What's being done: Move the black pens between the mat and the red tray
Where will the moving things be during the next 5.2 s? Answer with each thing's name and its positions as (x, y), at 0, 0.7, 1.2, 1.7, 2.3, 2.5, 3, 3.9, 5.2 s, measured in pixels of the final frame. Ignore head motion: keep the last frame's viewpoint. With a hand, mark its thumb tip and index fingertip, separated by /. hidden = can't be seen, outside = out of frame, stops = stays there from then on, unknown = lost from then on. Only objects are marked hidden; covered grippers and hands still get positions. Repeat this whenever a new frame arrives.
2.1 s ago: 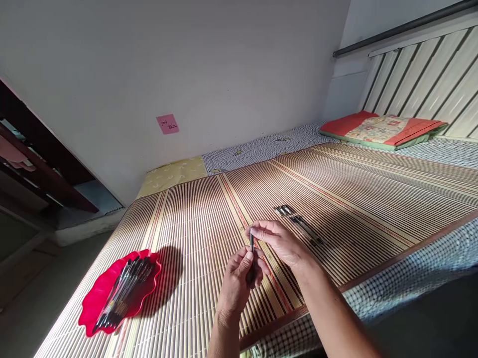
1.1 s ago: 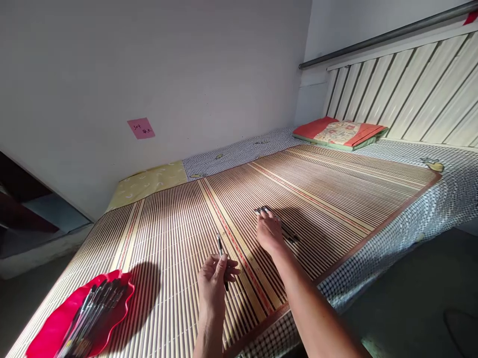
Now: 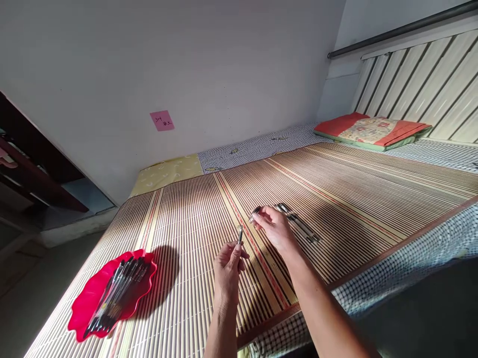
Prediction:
black pen with clear barrel: (239, 251) (241, 244) (211, 246) (111, 296) hidden hidden hidden hidden hidden
black pen with clear barrel: (302, 231) (302, 231) (302, 231) (302, 231) (302, 231) (302, 231) (299, 221) (273, 232) (224, 244)
black pen cap: (255, 214) (244, 225) (212, 231) hidden hidden hidden hidden hidden hidden
left hand: (243, 242)/(243, 249) (246, 246)/(241, 242) (212, 250)/(209, 252) (111, 287)/(110, 291) unknown
right hand: (251, 214)/(253, 215) (242, 227)/(240, 226) (240, 229)/(241, 226) (249, 229)/(249, 228) (242, 244)/(245, 247) (269, 234)/(270, 241) (309, 226)/(300, 227) (286, 233)/(283, 233) (231, 234)/(235, 237)

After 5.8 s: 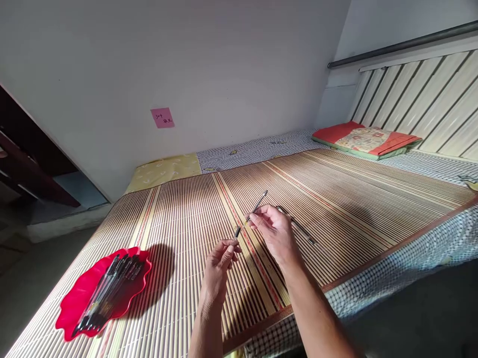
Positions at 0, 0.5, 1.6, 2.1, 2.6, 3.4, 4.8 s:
black pen with clear barrel: (231, 246) (234, 245) (243, 245) (246, 250) (248, 253) (250, 255) (229, 245)
left hand: (235, 244)/(238, 246) (237, 245)/(240, 247) (243, 246)/(250, 252) (247, 250)/(252, 258) (250, 252)/(253, 258) (254, 254)/(250, 262) (236, 243)/(230, 253)
right hand: (250, 213)/(251, 215) (253, 212)/(254, 214) (247, 222)/(244, 223) (248, 222)/(241, 224) (248, 220)/(245, 224) (244, 225)/(245, 227) (278, 216)/(272, 213)

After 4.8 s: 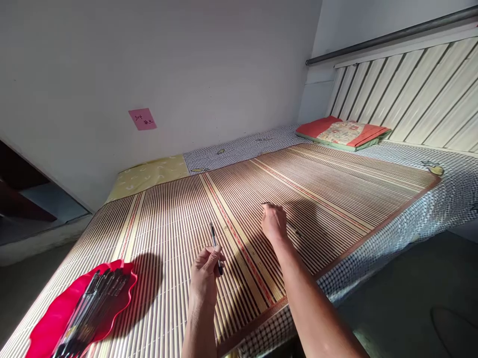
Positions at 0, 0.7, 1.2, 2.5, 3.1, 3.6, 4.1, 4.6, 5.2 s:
black pen with clear barrel: (216, 249) (217, 249) (215, 251) (227, 246) (224, 253) (103, 285) (79, 310) hidden hidden
black pen with clear barrel: (293, 228) (293, 228) (293, 228) (293, 228) (293, 228) (293, 228) (293, 228) (293, 228) (262, 232)
black pen cap: (267, 206) (241, 242) (229, 252) (237, 228) (231, 238) (107, 267) hidden hidden hidden
left hand: (224, 246)/(220, 256) (221, 245)/(222, 250) (218, 244)/(220, 248) (230, 249)/(229, 249) (227, 255)/(228, 257) (107, 288)/(110, 290) (79, 310)/(77, 311) (166, 257)/(165, 249) (207, 249)/(208, 249)
right hand: (267, 213)/(261, 211) (250, 218)/(252, 216) (236, 256)/(229, 251) (239, 228)/(234, 224) (229, 239)/(224, 234) (235, 230)/(235, 224) (236, 232)/(235, 228) (257, 226)/(253, 225) (263, 239)/(261, 238)

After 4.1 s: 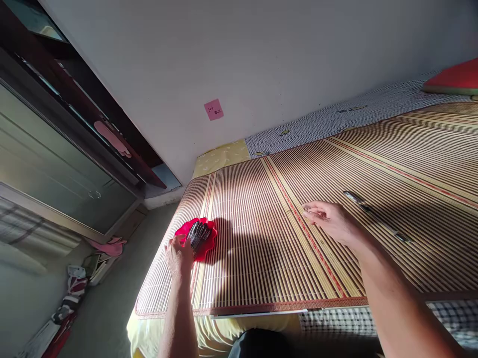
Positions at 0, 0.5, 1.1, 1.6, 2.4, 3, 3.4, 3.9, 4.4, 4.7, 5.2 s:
black pen with clear barrel: (385, 224) (385, 224) (337, 220) (285, 227) (262, 221) (260, 222) (252, 221) (277, 224) (280, 225) (280, 222) (265, 221)
black pen cap: (353, 197) (353, 197) (353, 197) (349, 191) (306, 212) (306, 212) (306, 212) (306, 212) (306, 212) hidden hidden
thin pen refill: hidden hidden hidden (293, 226) (291, 222) (289, 219) (282, 217) (316, 189) (311, 192) (292, 203) hidden
left hand: (190, 237)/(189, 237) (238, 219)/(237, 213) (271, 221)/(272, 222) (290, 233)/(282, 221) (266, 223)/(264, 226) (273, 219)/(270, 224) (262, 214)/(266, 218) (283, 218)/(291, 218) (287, 221)/(294, 222) (283, 219)/(290, 218) (270, 216)/(274, 211)
right hand: (304, 212)/(302, 209) (331, 211)/(325, 210) (338, 228)/(335, 226) (334, 204)/(335, 197) (294, 227)/(298, 228) (294, 225)/(293, 229) (284, 222)/(285, 222) (311, 189)/(310, 190) (307, 191)/(306, 193) (290, 206)/(286, 205) (286, 221)/(282, 228)

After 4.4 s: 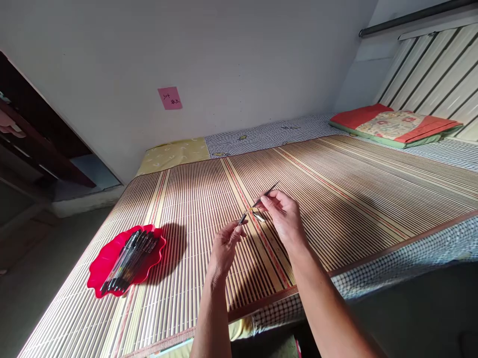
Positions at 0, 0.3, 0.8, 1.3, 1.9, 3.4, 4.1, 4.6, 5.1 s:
black pen with clear barrel: (236, 230) (236, 227) (221, 227) (227, 229) (235, 226) (242, 239) (244, 234) (245, 234) (233, 227)
thin pen refill: (264, 196) (247, 206) hidden hidden hidden hidden hidden hidden hidden
left hand: (242, 225)/(249, 224) (239, 224)/(245, 221) (226, 221)/(231, 215) (231, 221)/(239, 219) (239, 223)/(246, 221) (253, 229)/(241, 232) (250, 224)/(252, 232) (256, 230)/(248, 236) (239, 222)/(239, 230)
right hand: (261, 195)/(260, 197) (245, 210)/(242, 208) (241, 224)/(237, 231) (240, 217)/(240, 221) (244, 208)/(242, 207) (237, 214)/(242, 215) (245, 209)/(247, 213) (245, 209)/(247, 211) (257, 218)/(257, 219)

